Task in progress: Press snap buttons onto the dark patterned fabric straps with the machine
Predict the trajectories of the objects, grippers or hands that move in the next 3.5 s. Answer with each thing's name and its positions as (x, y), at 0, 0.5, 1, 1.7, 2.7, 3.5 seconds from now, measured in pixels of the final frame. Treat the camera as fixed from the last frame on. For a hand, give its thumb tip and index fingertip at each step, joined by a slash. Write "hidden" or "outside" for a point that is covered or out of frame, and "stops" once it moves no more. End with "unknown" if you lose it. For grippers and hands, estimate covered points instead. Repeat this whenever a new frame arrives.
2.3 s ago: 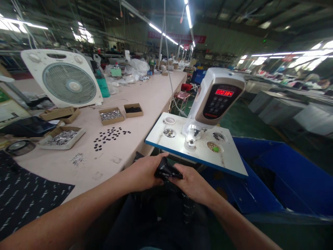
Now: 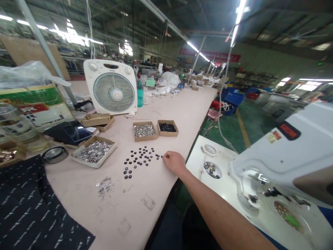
black snap button: (162, 157) (184, 213) outside hidden hidden hidden
right hand: (165, 157)/(164, 159) outside outside unknown

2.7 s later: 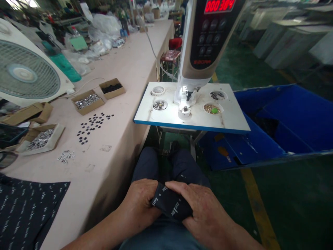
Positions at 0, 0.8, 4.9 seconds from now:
dark patterned fabric piece: (171, 203) (169, 188) (174, 136)
left hand: (159, 201)/(158, 204) (173, 206)/(170, 205) (180, 148)/(172, 151)
right hand: (182, 208)/(164, 186) (175, 199)/(167, 180) (176, 133)/(175, 119)

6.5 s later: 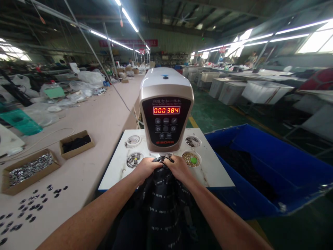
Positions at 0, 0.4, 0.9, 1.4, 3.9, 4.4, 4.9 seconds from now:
left hand: (164, 165)/(162, 167) (162, 164)/(161, 167) (159, 160)/(156, 165) (159, 161)/(156, 165) outside unknown

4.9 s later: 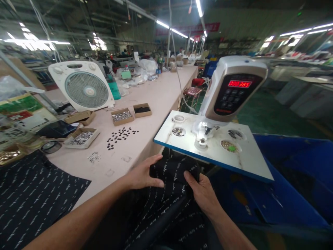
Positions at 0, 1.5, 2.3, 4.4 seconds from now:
dark patterned fabric piece: (166, 201) (163, 211) (162, 210) hidden
left hand: (163, 185)/(163, 155) (159, 190)/(157, 189) (161, 195)/(161, 194) unknown
right hand: (184, 170)/(180, 175) (176, 187)/(175, 192) (172, 181)/(171, 185) (144, 141)/(144, 142)

